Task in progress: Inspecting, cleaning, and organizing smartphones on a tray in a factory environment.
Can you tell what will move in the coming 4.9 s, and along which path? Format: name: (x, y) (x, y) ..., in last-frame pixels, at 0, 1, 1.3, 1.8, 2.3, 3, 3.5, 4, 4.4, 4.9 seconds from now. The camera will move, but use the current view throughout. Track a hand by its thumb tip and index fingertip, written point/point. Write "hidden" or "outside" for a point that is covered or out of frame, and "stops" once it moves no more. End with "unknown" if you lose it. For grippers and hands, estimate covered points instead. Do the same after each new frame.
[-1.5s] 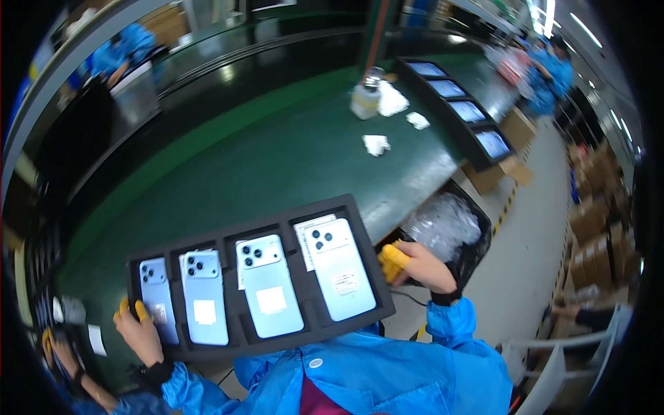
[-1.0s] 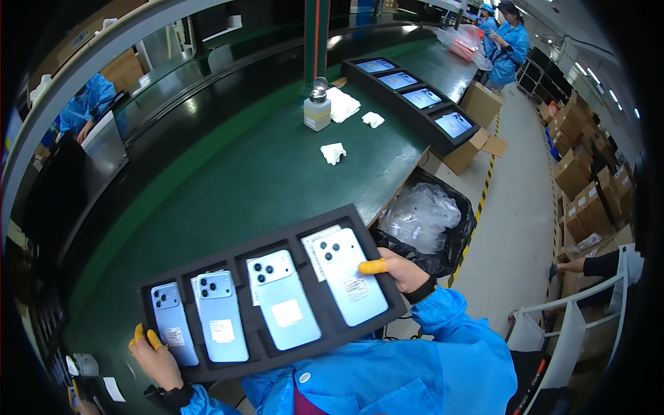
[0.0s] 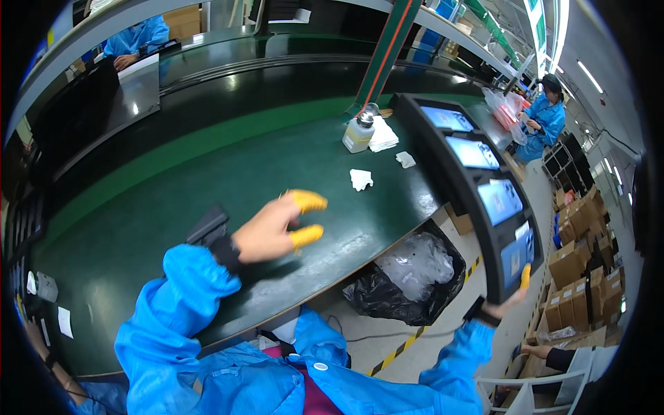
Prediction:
black foam tray loaded with four phones: (482, 182) (456, 141) stops
black foam four-slot tray: hidden hidden hidden (65, 142) (65, 142) (64, 152) (81, 200) (197, 232) stops
light blue smartphone: hidden hidden hidden hidden hidden hidden (36, 182) (103, 260) (117, 263) (117, 266)
light blue smartphone: hidden hidden hidden hidden hidden hidden (52, 186) (147, 244) (165, 243) (164, 243)
light blue smartphone: hidden hidden hidden hidden hidden hidden (70, 189) (199, 230) (222, 218) (219, 217)
light blue smartphone: hidden hidden hidden hidden hidden hidden (102, 199) (283, 201) (298, 191) (290, 186)
left hand: (316, 237)/(323, 204) (195, 319)/(191, 295) (188, 314)/(184, 289) (101, 193)/(95, 172) (106, 130)/(105, 117) (61, 162)/(74, 162) (80, 237)/(85, 230) (168, 299)/(162, 264) (109, 270)/(101, 266) (102, 274)/(97, 271)
right hand: (526, 268)/(516, 254) (515, 171)/(503, 177) (495, 167)/(502, 184) (355, 264)/(357, 248) (327, 286)/(322, 278) (324, 284)/(321, 274) (314, 278)/(309, 267) (341, 235)/(339, 218) (322, 197)/(324, 176) (316, 188)/(317, 170)

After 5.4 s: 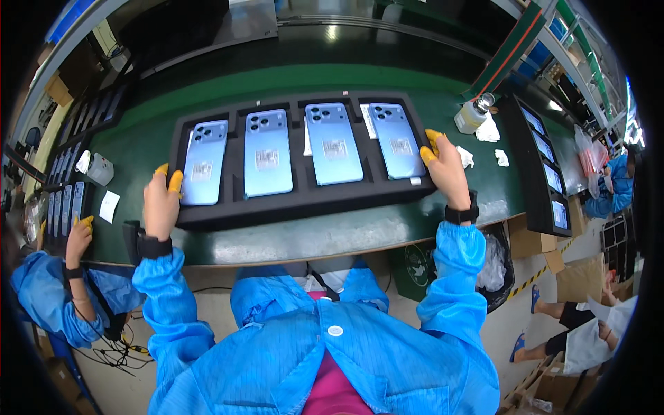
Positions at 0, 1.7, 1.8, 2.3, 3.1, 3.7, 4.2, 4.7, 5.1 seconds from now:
black foam four-slot tray: (299, 158) (299, 204) stops
light blue smartphone: (204, 163) (172, 213) (171, 215) (182, 213) (188, 209) (181, 166) (181, 166) (206, 182) (195, 160)
light blue smartphone: (267, 153) (262, 209) (263, 209) (269, 207) (272, 204) (274, 208) (268, 167) (271, 172) (271, 172)
light blue smartphone: (333, 143) (341, 204) (342, 203) (343, 199) (345, 198) (344, 201) (331, 163) (326, 152) (326, 152)
light blue smartphone: (398, 141) (412, 198) (407, 198) (403, 195) (404, 181) (390, 140) (390, 140) (397, 155) (398, 153)
left hand: (177, 177)/(169, 170) (149, 190)/(151, 169) (151, 191)/(152, 171) (173, 176)/(168, 154) (211, 138)/(198, 135) (290, 165)/(280, 156) (283, 115)/(272, 108) (219, 137)/(203, 123) (265, 119)/(245, 94)
right hand: (424, 153)/(428, 136) (466, 165)/(447, 143) (465, 165)/(446, 143) (451, 146)/(443, 130) (384, 150)/(396, 123) (317, 171)/(328, 156) (309, 141)/(319, 103) (372, 121)/(394, 100) (375, 118)/(392, 103)

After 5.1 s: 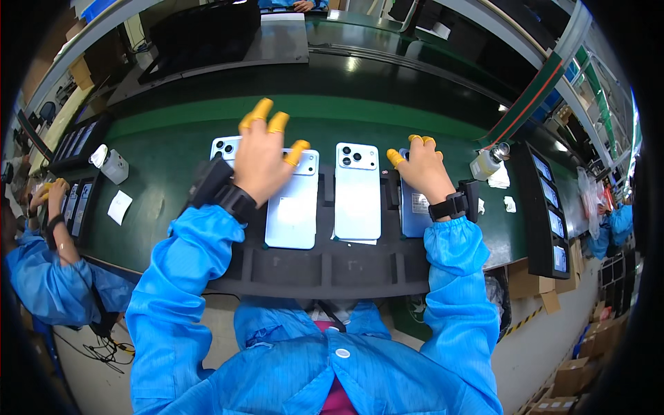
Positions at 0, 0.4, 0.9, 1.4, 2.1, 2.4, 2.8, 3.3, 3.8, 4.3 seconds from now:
clear protective film: hidden hidden hidden hidden hidden hidden hidden (390, 161) (266, 181) (304, 153)
left hand: (295, 147)/(278, 118) (315, 161)/(300, 134) (307, 158)/(293, 141) (388, 260)/(401, 222) (380, 331)/(408, 292) (347, 327)/(363, 297) (334, 317)/(350, 295) (342, 295)/(353, 242) (316, 353)/(339, 307) (296, 295)/(294, 238)
right hand: (398, 158)/(415, 144) (405, 155)/(420, 147) (407, 238)/(414, 225) (412, 233)/(415, 224) (355, 229)/(356, 212) (344, 235)/(344, 219) (348, 233)/(347, 221) (406, 160)/(398, 152) (284, 236)/(284, 217) (312, 146)/(309, 145)

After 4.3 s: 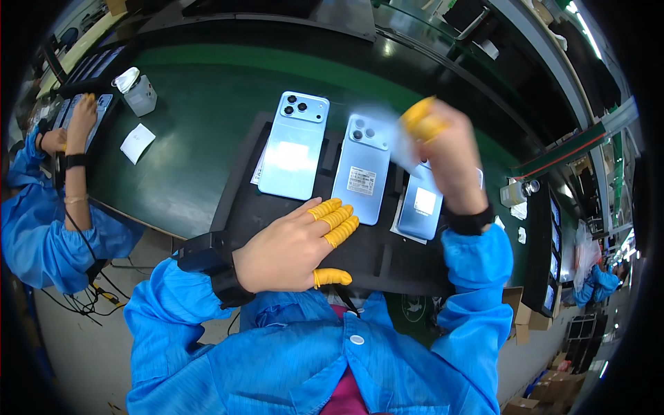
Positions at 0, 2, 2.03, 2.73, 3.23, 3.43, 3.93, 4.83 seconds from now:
clear protective film: (394, 140) (515, 338) (503, 333) hidden hidden hidden hidden hidden
left hand: (339, 278)/(349, 220) (278, 211)/(249, 150) (281, 210)/(251, 148) (240, 184)/(220, 141) (232, 180)/(216, 185) (233, 179)/(219, 178) (231, 180)/(219, 178) (224, 184)/(212, 185)
right hand: (407, 137)/(400, 133) (515, 313)/(513, 313) (509, 310)/(503, 310) (516, 302)/(507, 300) (474, 256)/(486, 244) stops

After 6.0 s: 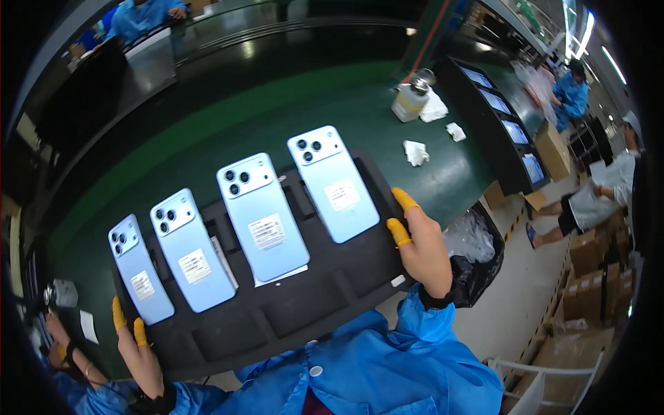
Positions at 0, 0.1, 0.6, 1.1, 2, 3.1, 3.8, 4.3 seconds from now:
black foam four-slot tray: (249, 278) (253, 280) (263, 274) (263, 275) (265, 275) (264, 277) (258, 279) (256, 279)
light blue smartphone: (191, 251) (194, 249) (202, 243) (202, 243) (204, 242) (202, 244) stops
light blue smartphone: (262, 218) (266, 215) (279, 207) (279, 208) (281, 207) (280, 209) stops
light blue smartphone: (334, 185) (339, 183) (348, 176) (350, 176) (351, 176) (348, 179) stops
crumpled white wipe: (416, 153) (416, 153) (416, 153) (416, 153) (416, 153) (416, 153) (418, 150) (431, 149)
right hand: (391, 223)/(397, 199) (395, 223)/(400, 196) (404, 216)/(407, 190) (404, 218)/(408, 192) (411, 222)/(412, 211) (419, 196)/(421, 182) (431, 160)/(423, 147) (443, 160)/(436, 143)

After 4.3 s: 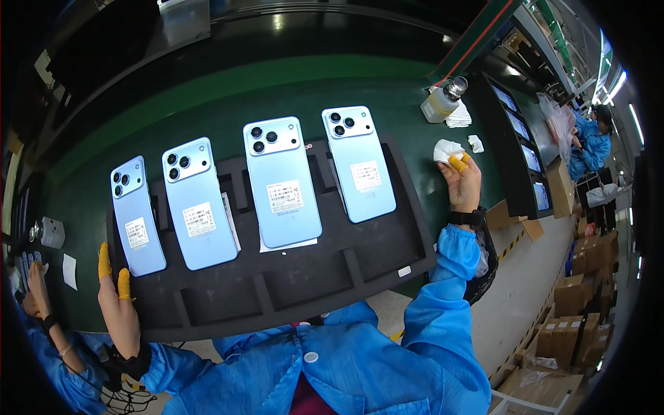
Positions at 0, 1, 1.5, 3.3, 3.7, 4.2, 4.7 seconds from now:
light blue smartphone: (137, 218) (138, 221) (137, 221) (142, 236) stops
crumpled white wipe: (447, 151) (456, 84) (450, 88) (417, 103) (420, 107) stops
left hand: (122, 275)/(113, 263) (120, 274)/(114, 264) (122, 276)/(109, 261) (87, 133)/(78, 120) (78, 152)/(71, 149) (76, 145)/(72, 140) (69, 155)/(61, 155)
right hand: (457, 164)/(453, 146) (467, 96)/(459, 87) (458, 97)/(452, 90) (426, 116)/(424, 105) (428, 118)/(428, 110) stops

